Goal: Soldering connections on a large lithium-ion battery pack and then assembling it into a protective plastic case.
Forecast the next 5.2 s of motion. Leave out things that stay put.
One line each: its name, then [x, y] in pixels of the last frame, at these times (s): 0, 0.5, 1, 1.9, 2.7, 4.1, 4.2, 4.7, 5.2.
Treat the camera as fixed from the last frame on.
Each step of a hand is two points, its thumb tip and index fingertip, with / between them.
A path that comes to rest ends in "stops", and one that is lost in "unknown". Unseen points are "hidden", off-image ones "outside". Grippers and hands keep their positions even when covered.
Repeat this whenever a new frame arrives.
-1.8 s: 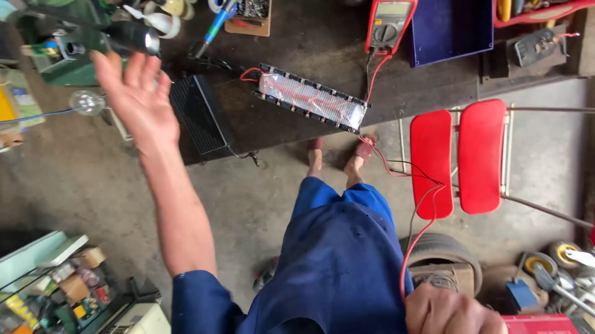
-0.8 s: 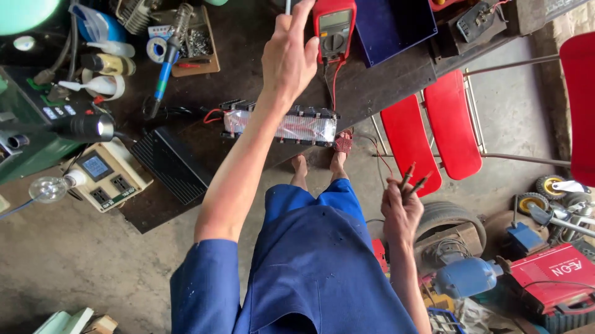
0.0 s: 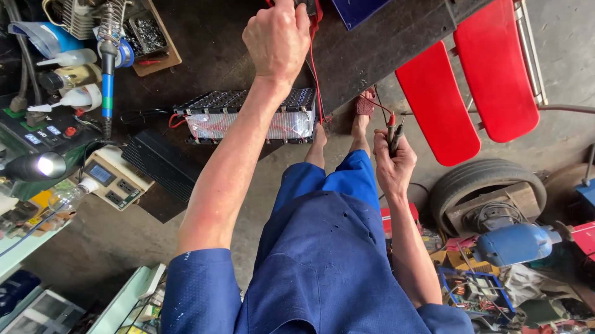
red-tipped multimeter probe: [390, 132] [384, 136] [389, 140] [304, 208] [187, 212] [166, 194] [169, 189] stops
black-tipped multimeter probe: [396, 138] [390, 142] [395, 146] [318, 215] [279, 223] [226, 142] [231, 137] [219, 136] [218, 131]
left hand: [301, 6]/[289, 3] [284, 12]/[298, 5] [289, 5]/outside [292, 210]/[309, 215] [194, 200]/[193, 190] [176, 181]/[172, 166] [177, 177]/[172, 162] [181, 172]/[177, 159] [181, 170]/[177, 159]
right hand: [381, 136]/[376, 140] [376, 140]/[371, 144] [379, 147]/[377, 141] [311, 225]/[304, 220] [288, 229]/[269, 205] [205, 141]/[204, 133] [209, 134]/[208, 127] [197, 133]/[197, 125] [196, 128]/[196, 122]

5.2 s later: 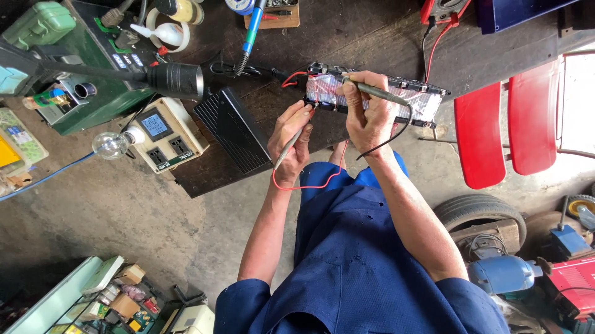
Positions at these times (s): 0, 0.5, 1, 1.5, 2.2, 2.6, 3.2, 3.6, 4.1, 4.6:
red-tipped multimeter probe: [291, 142] [292, 140] [297, 137] [299, 136] [299, 138] [306, 94] [307, 90] [309, 92] stops
black-tipped multimeter probe: [374, 91] [372, 90] [374, 88] [371, 86] [378, 86] [399, 130] [393, 138] [390, 142] [385, 147] [383, 149]
left hand: [311, 126]/[311, 114] [312, 124]/[312, 113] [318, 123]/[316, 111] [320, 121]/[316, 111] [317, 124]/[317, 110] [330, 85]/[334, 76] [331, 82]/[335, 73] stops
right hand: [348, 84]/[352, 78] [347, 85]/[351, 76] [348, 79]/[352, 77] [349, 81]/[355, 78] [353, 82]/[354, 81] [370, 118]/[373, 113] [367, 124]/[373, 120] [364, 126]/[368, 122] [363, 128]/[367, 125] [363, 129]/[368, 127]

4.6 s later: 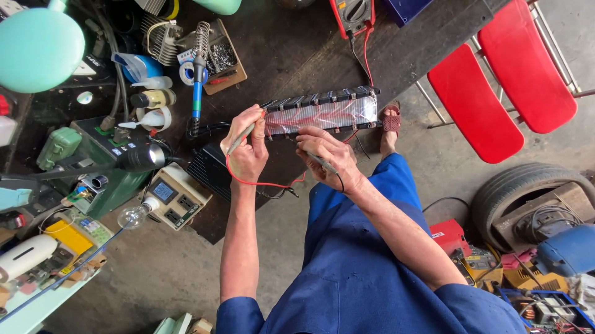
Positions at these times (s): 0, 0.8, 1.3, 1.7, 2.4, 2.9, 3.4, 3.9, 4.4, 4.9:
red-tipped multimeter probe: [244, 135] [272, 174] [277, 177] [274, 174] [276, 174] [278, 176] [277, 176] [271, 128] [272, 120] [253, 124]
black-tipped multimeter probe: [321, 161] [326, 113] [322, 111] [324, 111] [325, 111] [322, 114] [322, 113] [359, 148] [355, 158] [353, 157]
left hand: [261, 119]/[261, 113] [285, 156]/[284, 148] [290, 157]/[287, 148] [287, 157]/[283, 146] [287, 156]/[286, 147] [291, 155]/[288, 146] [290, 154]/[289, 146] [294, 116]/[294, 108] [295, 111]/[296, 103] [277, 112]/[277, 104]
right hand: [297, 150]/[300, 147] [301, 112]/[301, 108] [301, 110]/[301, 105] [301, 110]/[301, 107] [300, 111]/[300, 109] [297, 111]/[298, 106] [300, 111]/[299, 106] [330, 141]/[330, 135] [323, 148]/[325, 143] [322, 149]/[323, 141]

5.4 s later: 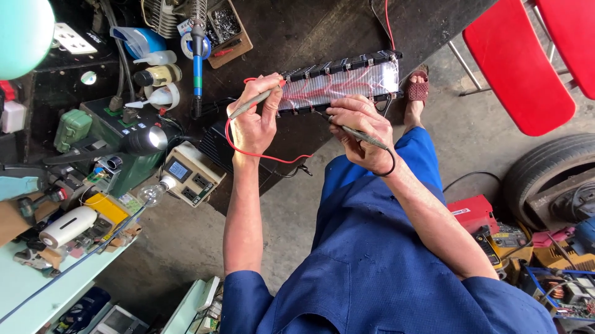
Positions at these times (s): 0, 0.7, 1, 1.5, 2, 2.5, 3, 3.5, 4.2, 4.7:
red-tipped multimeter probe: [253, 102] [255, 104] [256, 104] [256, 103] [263, 124] [295, 156] [298, 158] stops
black-tipped multimeter probe: [363, 136] [356, 140] [356, 141] [356, 139] [369, 117] [364, 89] [358, 88] [349, 91] stops
left hand: [279, 88]/[280, 82] [280, 90]/[281, 84] [280, 90]/[281, 84] [281, 90]/[281, 83] [284, 106]/[285, 98] [314, 133]/[311, 125] stops
right hand: [328, 125]/[330, 120] [326, 124]/[328, 121] [326, 124]/[328, 121] [326, 124]/[328, 120] [331, 110]/[333, 105] [333, 83]/[334, 77] [327, 80]/[327, 74] [321, 82]/[322, 77] stops

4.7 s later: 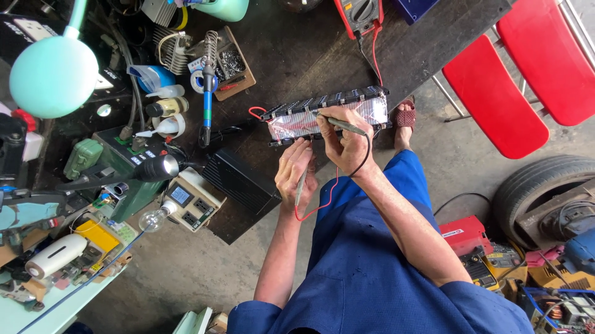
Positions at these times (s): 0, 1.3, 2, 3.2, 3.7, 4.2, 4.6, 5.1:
red-tipped multimeter probe: [302, 180] [282, 131] [280, 125] [278, 125] [282, 125] [281, 121] [280, 120] [282, 114]
black-tipped multimeter probe: [345, 125] [392, 161] [376, 167] [372, 167] stops
left hand: [314, 157]/[313, 149] [305, 118]/[304, 111] [302, 113]/[302, 108] [302, 115]/[302, 110] [304, 115]/[305, 109] [303, 113]/[304, 108] stops
right hand: [318, 117]/[319, 112] [359, 150]/[359, 146] [346, 153]/[349, 149] stops

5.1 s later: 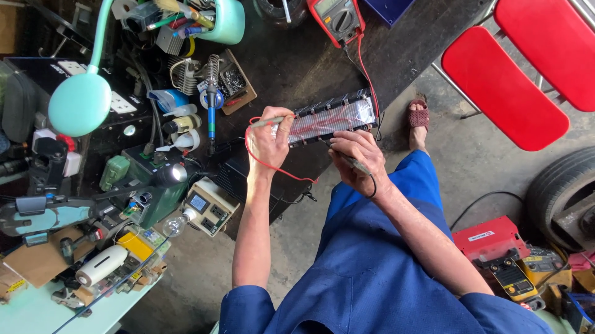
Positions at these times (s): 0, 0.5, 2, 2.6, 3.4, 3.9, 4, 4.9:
red-tipped multimeter probe: [270, 122] [267, 121] [270, 127] [302, 180] [307, 178] stops
black-tipped multimeter probe: [352, 162] [354, 162] [354, 158] [364, 114] [352, 117] [351, 117] [349, 117] [343, 115]
left hand: [288, 116]/[291, 115] [287, 114]/[290, 114] [291, 118]/[291, 116] [319, 157]/[317, 152] [320, 156]/[319, 149] stops
right hand: [330, 150]/[332, 148] [331, 149]/[332, 148] [330, 147]/[331, 145] [337, 110]/[337, 105] [327, 112]/[326, 107] stops

